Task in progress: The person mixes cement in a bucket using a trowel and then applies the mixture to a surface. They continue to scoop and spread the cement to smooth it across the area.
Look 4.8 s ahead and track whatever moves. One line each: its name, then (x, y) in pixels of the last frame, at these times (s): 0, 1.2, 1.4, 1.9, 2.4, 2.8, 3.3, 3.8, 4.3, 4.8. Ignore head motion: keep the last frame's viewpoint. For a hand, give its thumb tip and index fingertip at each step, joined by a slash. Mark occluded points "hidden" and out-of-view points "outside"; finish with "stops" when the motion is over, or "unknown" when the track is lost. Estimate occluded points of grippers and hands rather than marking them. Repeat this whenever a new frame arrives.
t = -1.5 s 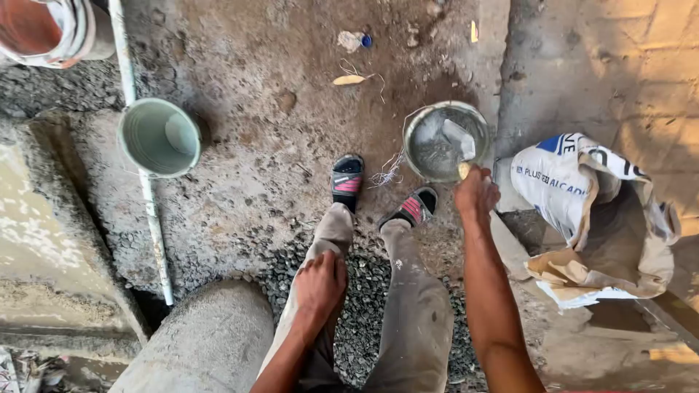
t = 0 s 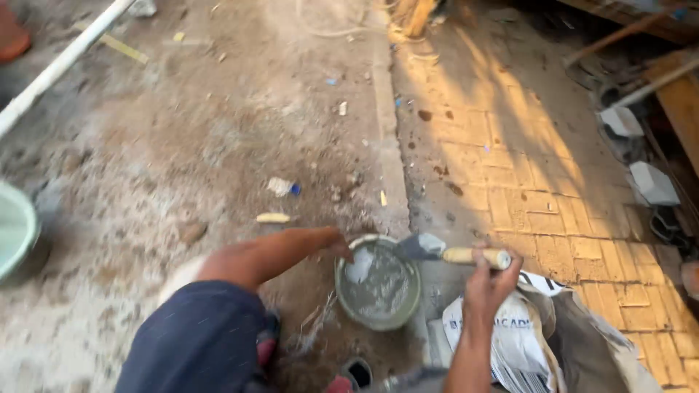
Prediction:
green bucket of wet cement: (378, 283) (378, 283) (399, 252) (390, 242) (393, 227) (399, 230) (401, 232) (407, 239) stops
wooden-handled trowel: (450, 253) (482, 284) (457, 255) (418, 248) (469, 246) (470, 259) (461, 257) (435, 259) stops
left hand: (352, 259)/(343, 251) (405, 218)/(395, 229) (359, 198)/(349, 196) (357, 249)/(359, 217) (365, 239)/(372, 213) (368, 237)/(380, 209) (371, 239)/(384, 209) (375, 243)/(389, 214) (378, 245)/(394, 219) (377, 244)/(398, 216)
right hand: (477, 253)/(495, 245) (515, 285)/(531, 291) (490, 239)/(493, 248) (422, 237)/(423, 242) (494, 242)/(504, 250) (500, 253)/(506, 256) (484, 248)/(491, 252) (447, 246)/(452, 249) (445, 244)/(450, 251) (450, 249)/(456, 252)

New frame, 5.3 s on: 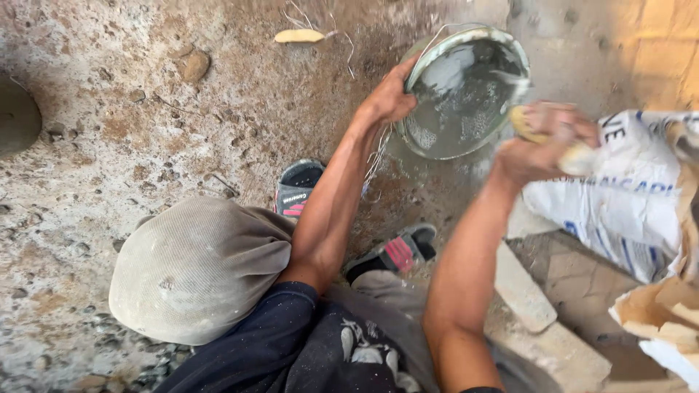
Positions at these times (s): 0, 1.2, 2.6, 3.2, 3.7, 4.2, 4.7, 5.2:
green bucket of wet cement: (461, 92) (405, 73) (405, 73) (405, 73) (388, 110) (404, 84) (413, 76) (413, 52)
wooden-handled trowel: (526, 114) (459, 44) (407, 63) (401, 24) (448, 81) (453, 96) (429, 49) (418, 105)
left hand: (411, 101)/(426, 52) outside unknown
right hand: (557, 111)/(555, 118) (461, 10)/(465, 20) (400, 52)/(403, 68) (401, 3)/(409, 0) (455, 49)/(458, 52) (464, 74)/(488, 87) (442, 26)/(451, 30) (422, 96)/(424, 105)

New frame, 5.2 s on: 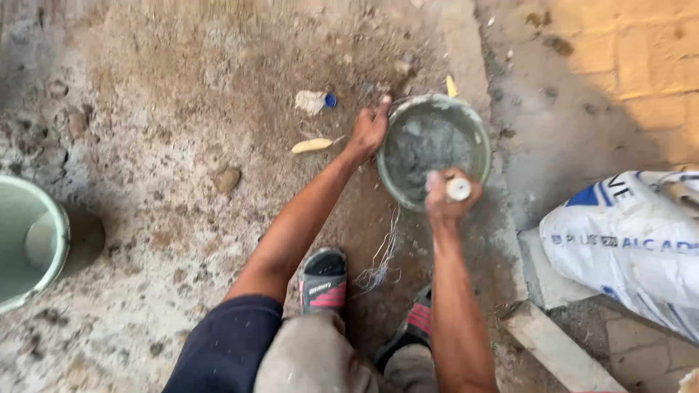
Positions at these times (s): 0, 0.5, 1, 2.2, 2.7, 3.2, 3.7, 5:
green bucket of wet cement: (434, 152) (432, 152) (431, 151) (426, 152) (426, 158) (427, 157) (424, 152) (420, 159)
wooden-handled trowel: (442, 184) (450, 115) (423, 146) (453, 187) (446, 130) (466, 170) (470, 128) (436, 124)
left hand: (387, 98)/(386, 126) (387, 107)/(385, 133) (384, 106)/(383, 135) (375, 114)/(376, 142) (377, 123)/(380, 149) (375, 125)/(384, 146) (363, 141)/(372, 166) (362, 146)/(370, 172)
right hand: (444, 177)/(448, 184) (456, 98)/(457, 106) (413, 135)/(417, 141) (457, 172)/(459, 177) (454, 114)/(459, 118) (468, 152)/(478, 155) (481, 113)/(496, 122) (440, 111)/(444, 116)

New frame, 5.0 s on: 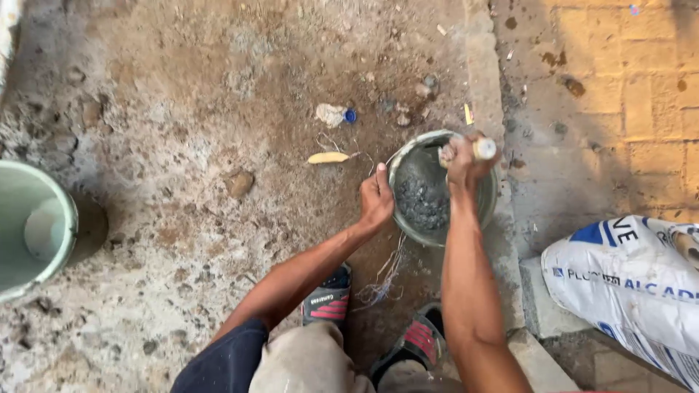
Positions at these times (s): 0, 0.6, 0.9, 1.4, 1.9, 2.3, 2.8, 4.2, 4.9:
green bucket of wet cement: (441, 188) (440, 169) (440, 165) (442, 172) (441, 169) (441, 166) (442, 172) (435, 174) (435, 174)
wooden-handled trowel: (459, 153) (454, 188) (455, 200) (448, 139) (482, 176) (453, 191) (450, 132) (451, 197) (426, 165)
left hand: (381, 167)/(386, 193) (415, 104)/(409, 133) (370, 146)/(382, 165) (403, 217)/(410, 221) (411, 218)/(414, 221) (410, 219)/(416, 219) (417, 220)/(421, 221) outside/(269, 341) outside/(318, 384)
right hand: (463, 141)/(467, 146) (460, 184)/(458, 189) (466, 193)/(468, 195) (450, 125)/(452, 131) (475, 173)/(476, 176) (458, 190)/(459, 195) (451, 117)/(451, 119) (464, 204)/(463, 210) (425, 157)/(431, 164)

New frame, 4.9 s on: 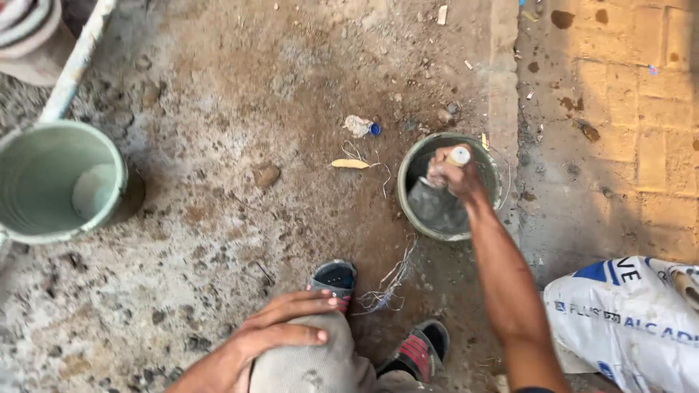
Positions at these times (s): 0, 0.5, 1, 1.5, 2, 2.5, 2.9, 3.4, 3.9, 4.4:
green bucket of wet cement: (448, 187) (448, 187) (448, 187) (448, 169) (426, 191) (409, 199) (405, 203) (409, 201) stops
wooden-handled trowel: (440, 172) (478, 156) (465, 173) (502, 187) (444, 166) (463, 210) (468, 200) (484, 182) (464, 224) (443, 222)
left hand: (299, 384)/(322, 334) (383, 159)/(376, 177) (459, 118)/(446, 128) (451, 136)/(445, 128) (413, 173)/(395, 171) (394, 200)/(387, 206) (399, 208)/(399, 212) (401, 215)/(396, 214) (408, 216)/(403, 215) (401, 213)/(395, 211)
right hand: (440, 165)/(445, 172) (475, 143)/(491, 143) (464, 155)/(472, 159) (496, 173)/(496, 174) (441, 168)/(448, 155) (460, 213)/(466, 217) (453, 214)/(463, 202) (480, 193)/(486, 189) (450, 225)/(460, 223) (440, 230)/(441, 211)

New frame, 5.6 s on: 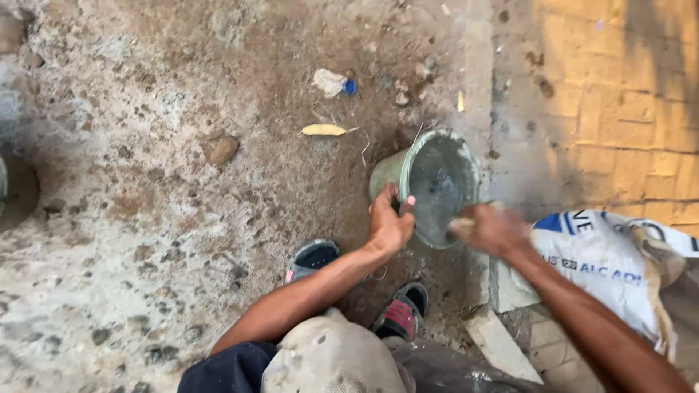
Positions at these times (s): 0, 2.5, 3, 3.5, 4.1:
green bucket of wet cement: (428, 188) (391, 168) (382, 178) (411, 171) (415, 167)
wooden-handled trowel: (464, 221) hidden (442, 213) (474, 194) (420, 183)
left hand: (409, 200)/(403, 195) (402, 155)/(391, 156) (380, 144)/(372, 130) (399, 129)/(388, 111) (407, 126)/(397, 120)

